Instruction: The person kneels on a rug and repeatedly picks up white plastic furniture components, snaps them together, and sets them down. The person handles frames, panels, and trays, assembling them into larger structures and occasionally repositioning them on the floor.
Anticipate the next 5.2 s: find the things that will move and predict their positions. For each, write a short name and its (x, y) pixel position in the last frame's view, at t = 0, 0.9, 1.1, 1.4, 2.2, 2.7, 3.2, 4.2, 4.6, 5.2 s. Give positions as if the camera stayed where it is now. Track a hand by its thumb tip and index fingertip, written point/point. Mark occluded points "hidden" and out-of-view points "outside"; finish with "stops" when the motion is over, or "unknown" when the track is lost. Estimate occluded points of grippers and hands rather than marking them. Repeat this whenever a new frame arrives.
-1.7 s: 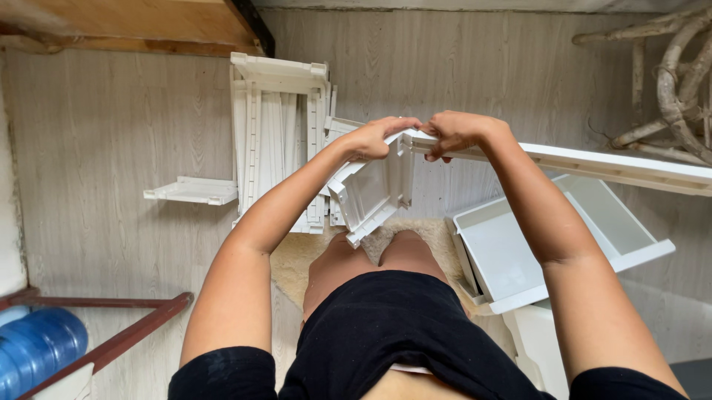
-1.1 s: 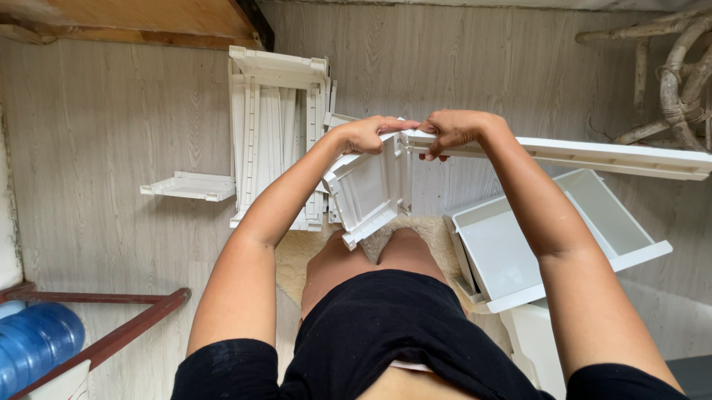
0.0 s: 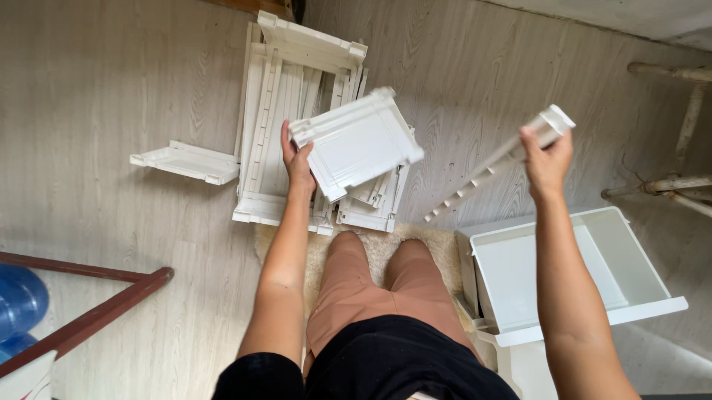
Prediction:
small white plastic side panel: (356, 142) (373, 155) stops
long white plastic rail: (498, 163) (327, 138) (324, 129) stops
white plastic drawer tray: (578, 272) (578, 272) (578, 272) (578, 272) (578, 272) (625, 307) (568, 254) (506, 189) (502, 142) (485, 161)
white plastic drawer front panel: (612, 317) (612, 317) (612, 317) (612, 317) (612, 317) (628, 330) (595, 299) (629, 216) (587, 214) (595, 191)
left hand: (311, 143)/(285, 118) (286, 207)/(272, 179) (298, 218)/(292, 188) (330, 207)/(336, 178) (433, 227)/(449, 212) (519, 284)/(532, 270) (651, 261)/(606, 253) (633, 188)/(567, 195) (606, 92)/(548, 125) (483, 227)/(490, 194)
right hand: (523, 129)/(540, 123) (337, 96)/(352, 85) (343, 116)/(365, 86) (414, 176)/(421, 159) (517, 307)/(507, 289) (541, 332)/(542, 324) outside/(681, 273) (630, 289)/outside (607, 286)/(659, 268) (629, 241)/(659, 243)

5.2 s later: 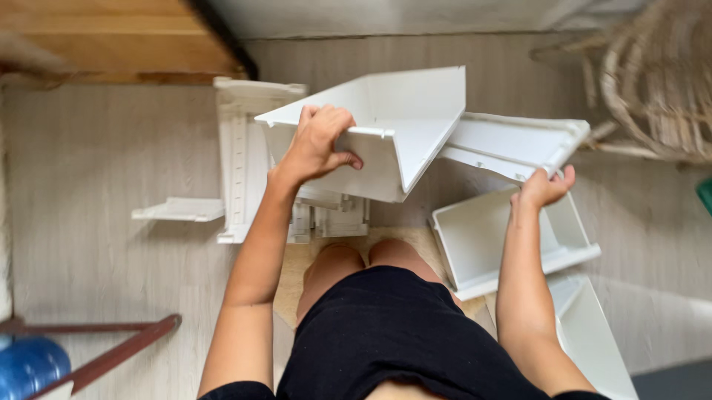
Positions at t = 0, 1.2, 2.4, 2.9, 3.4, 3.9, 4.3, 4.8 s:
white plastic drawer tray: (373, 128) (189, 166) (178, 176) (166, 164) stops
white plastic drawer front panel: (512, 144) (336, 156) (154, 180) stops
white plastic drawer tray: (495, 236) (495, 236) (495, 236) (495, 236) (516, 230) (527, 209) (448, 191) (334, 207)
white plastic drawer front panel: (551, 264) (551, 264) (551, 264) (551, 264) (549, 268) (569, 252) (556, 205) (401, 219)
left hand: (361, 166)/(349, 135) (182, 225)/(185, 220) (126, 240)/(123, 234) (303, 189)/(295, 160) (445, 241)/(469, 240) (459, 255)/(491, 245) (493, 232)/(487, 201) (382, 212)/(357, 181)
right hand: (539, 171)/(564, 165) (371, 206)/(371, 199) (199, 264)/(198, 270) (348, 202)/(345, 199) (485, 277)/(500, 291) (498, 266)/(509, 276) (496, 241)/(551, 209) (412, 221)/(408, 160)

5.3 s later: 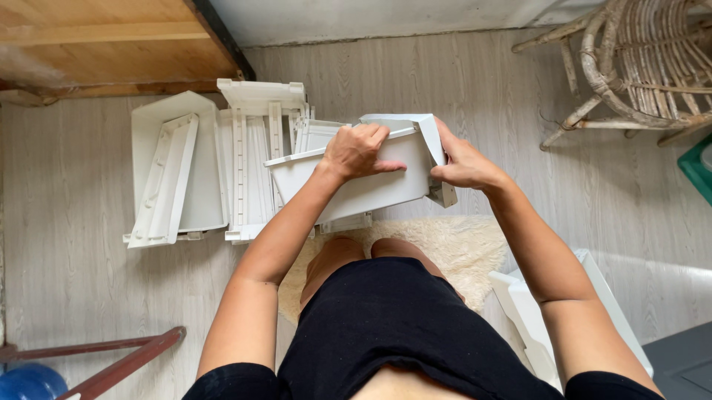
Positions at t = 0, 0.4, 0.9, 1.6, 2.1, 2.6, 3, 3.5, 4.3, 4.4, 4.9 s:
white plastic drawer tray: (350, 178) (364, 166) (363, 197) (345, 138) (361, 117) (370, 114) (414, 98) (410, 181) (395, 173) (403, 165) (417, 126)
white plastic drawer front panel: (434, 156) (444, 203) (481, 217) (450, 176) (445, 171) (440, 160) (515, 89) (506, 166) (474, 180) (481, 175) (475, 168)
left hand: (404, 169)/(378, 141) (419, 202)/(404, 169) (422, 205)/(393, 178) (402, 157)/(361, 140) (408, 171)/(367, 145) (408, 207)/(378, 184) (408, 81)/(432, 53) (452, 114)/(475, 97) (426, 166)/(454, 156) (426, 166)/(457, 158) (406, 133)/(445, 128)
right hand: (437, 172)/(425, 115) (459, 170)/(452, 148) (509, 173)/(484, 184) (485, 176)/(476, 174) (465, 175)/(452, 170) (450, 112)/(458, 90) (495, 93)/(540, 42) (469, 136)/(518, 88) (501, 147)/(505, 114) (500, 133)/(486, 117) (468, 160)/(482, 134)

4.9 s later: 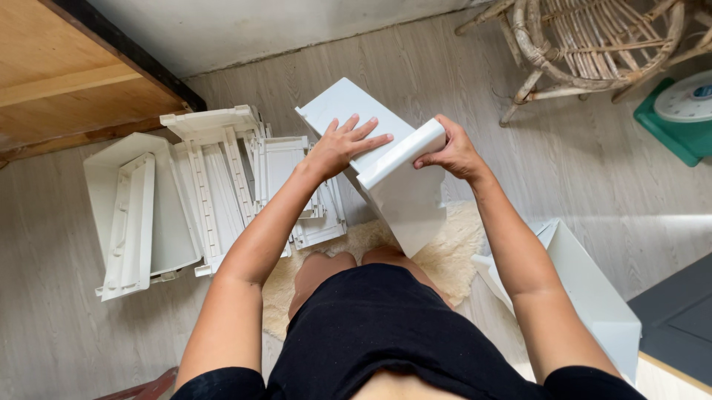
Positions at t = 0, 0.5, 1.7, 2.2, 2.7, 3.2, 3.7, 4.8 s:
white plastic drawer tray: (356, 144) (353, 172) (350, 183) (279, 154) (113, 234) (140, 264) (110, 284) (124, 231)
white plastic drawer front panel: (406, 183) (428, 158) (431, 170) (394, 123) (262, 90) (143, 194) (116, 240) (67, 270)
left hand: (354, 150)/(389, 139) (387, 131)/(414, 116) (367, 138)/(396, 130) (167, 179)/(157, 139) (81, 339)/(39, 343) (137, 317)/(109, 330) (102, 297)/(93, 307) (172, 232)/(149, 221)
right hand: (414, 167)/(424, 139) (424, 157)/(463, 95) (453, 142)/(445, 119) (395, 88)/(392, 61) (294, 40)/(298, 33) (221, 175)/(229, 174) (130, 261)/(137, 266) (256, 222)/(254, 215)

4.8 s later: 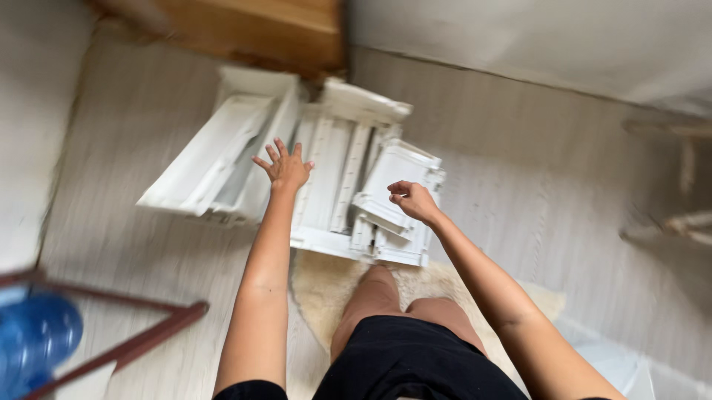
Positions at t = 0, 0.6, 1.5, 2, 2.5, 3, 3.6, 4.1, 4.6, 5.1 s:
deep white plastic drawer tray: outside outside outside (631, 253) (533, 220) (510, 258) (520, 172) (235, 122) (163, 127) (171, 125)
wide white plastic drawer front panel: hidden outside outside (664, 358) (645, 265) (588, 307) (687, 226) (487, 132) (404, 102) (362, 75)
left hand: (311, 163)/(296, 143) (573, 346)/(593, 338) (616, 364)/(701, 390) (560, 317)/(702, 347) (575, 272)/(644, 224) (542, 279)/(613, 262) (508, 207)/(565, 145) (303, 153)/(323, 121) (220, 172)/(217, 157) (227, 186)/(213, 176)
right hand: (393, 197)/(391, 189) (598, 365)/(620, 366) outside (702, 377)/outside (593, 286)/(666, 264) (611, 318)/(614, 308) (663, 254)/outside (495, 156)/(516, 142) (421, 117)/(443, 105) (383, 85)/(400, 81)

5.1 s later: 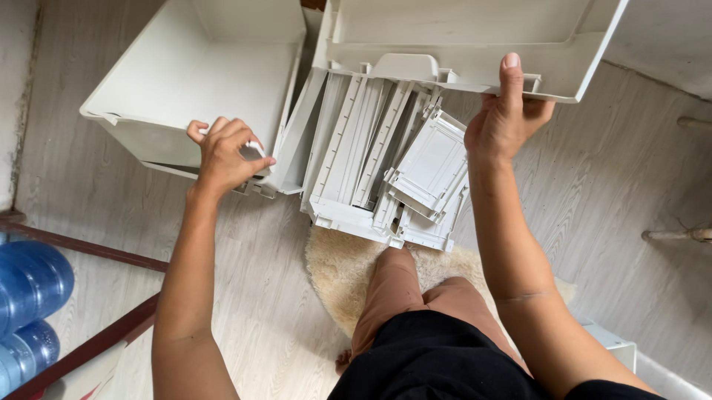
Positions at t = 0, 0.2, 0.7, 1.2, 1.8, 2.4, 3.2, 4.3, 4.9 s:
deep white plastic drawer tray: (206, 83) (203, 79) (199, 65) outside stops
wide white plastic drawer front panel: (467, 39) (462, 41) (446, 80) (384, 101) (400, 110) stops
white plastic drawer with front panel: (610, 344) (610, 344) (610, 344) (610, 344) (610, 344) outside outside outside outside
left hand: (274, 164)/(258, 152) (255, 170)/(241, 161) (239, 110)/(219, 105) (321, 133)/(318, 101) (443, 188)/(454, 142) (576, 340)/(607, 342) outside outside outside
right hand: (509, 68)/(529, 60) (529, 65)/(542, 62) (513, 49)/(516, 58) (436, 44)/(430, 42) (482, 160)/(507, 136) (580, 377)/(604, 389) outside/(705, 375) outside outside

